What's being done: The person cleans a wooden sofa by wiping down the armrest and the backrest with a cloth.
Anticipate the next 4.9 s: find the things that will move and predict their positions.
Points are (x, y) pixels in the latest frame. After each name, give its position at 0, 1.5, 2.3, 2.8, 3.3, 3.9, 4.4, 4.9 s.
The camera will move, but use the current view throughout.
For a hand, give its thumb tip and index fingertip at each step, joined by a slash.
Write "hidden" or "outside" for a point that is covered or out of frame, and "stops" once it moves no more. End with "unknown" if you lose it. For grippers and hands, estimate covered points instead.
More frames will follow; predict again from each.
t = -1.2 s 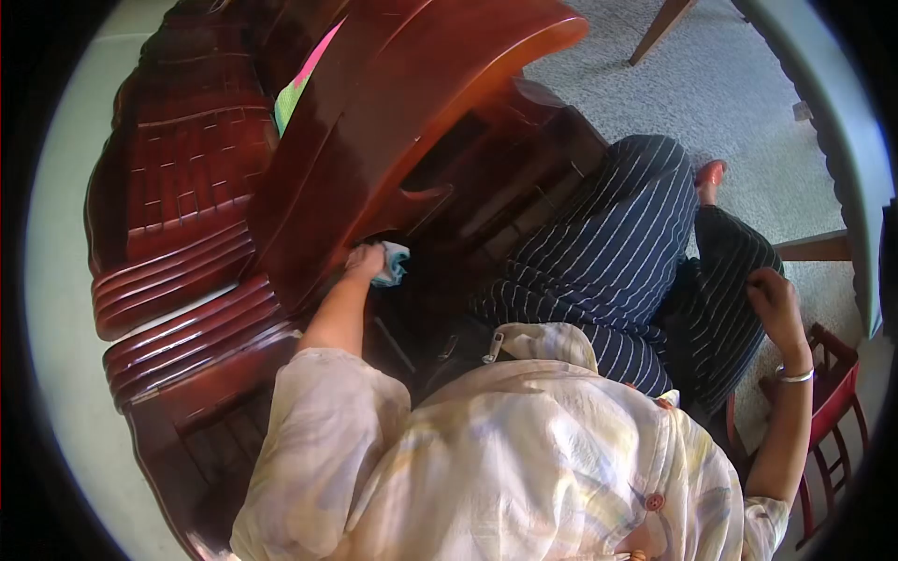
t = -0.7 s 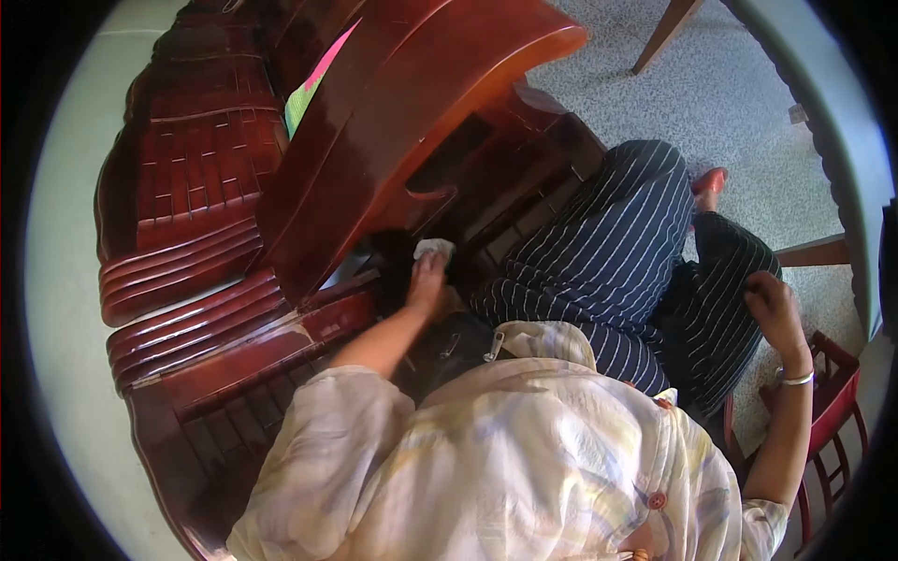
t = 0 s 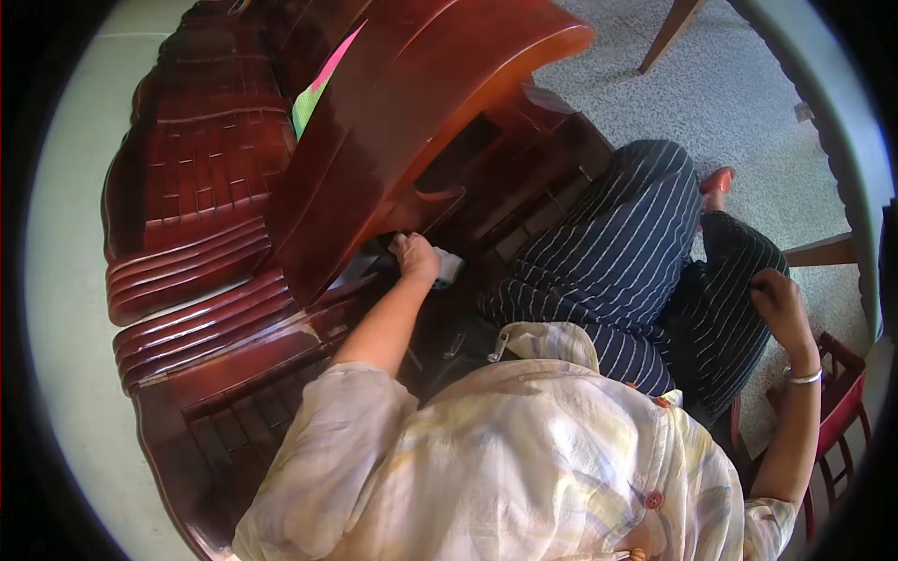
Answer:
white cloth with teal trim: (443, 265) (413, 175) (428, 32) (530, 21) (281, 215) (409, 11) (493, 47) (273, 256)
left hand: (426, 249)/(417, 240) (368, 178)/(379, 141) (447, 27)/(410, 20) (527, 19)/(535, 3) (283, 213)/(275, 206) (406, 1)/outside (482, 52)/(484, 21) (267, 255)/(263, 247)

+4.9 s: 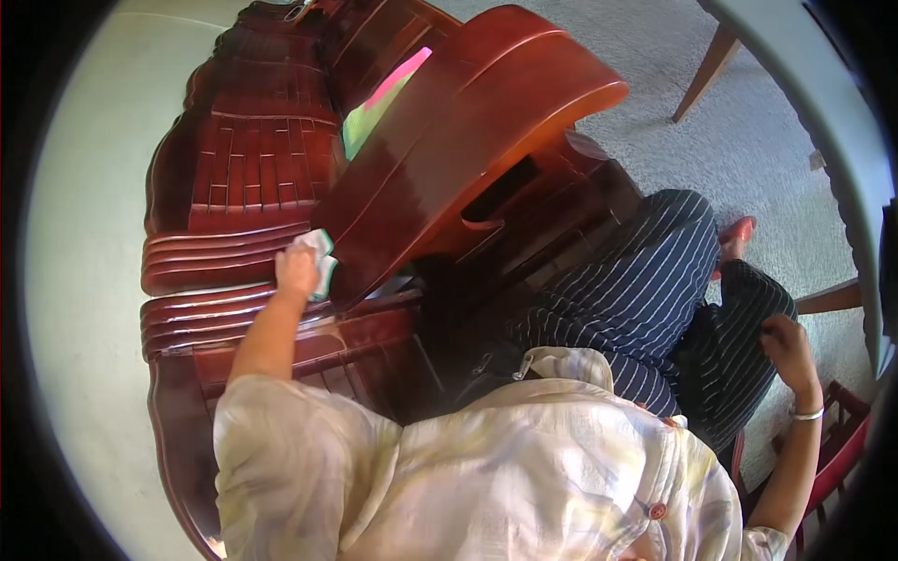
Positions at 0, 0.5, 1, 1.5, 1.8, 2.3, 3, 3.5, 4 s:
white cloth with teal trim: (316, 259) (299, 233) (128, 301) (188, 298) (329, 282) (150, 263) (227, 225) (255, 214) (140, 310)
left hand: (311, 257)/(308, 250) (312, 250)/(308, 234) (125, 302)/(124, 303) (193, 296)/(193, 289) (328, 281)/(328, 275) (134, 260)/(133, 254) (230, 215)/(228, 214) (250, 209)/(249, 207) (130, 311)/(130, 313)

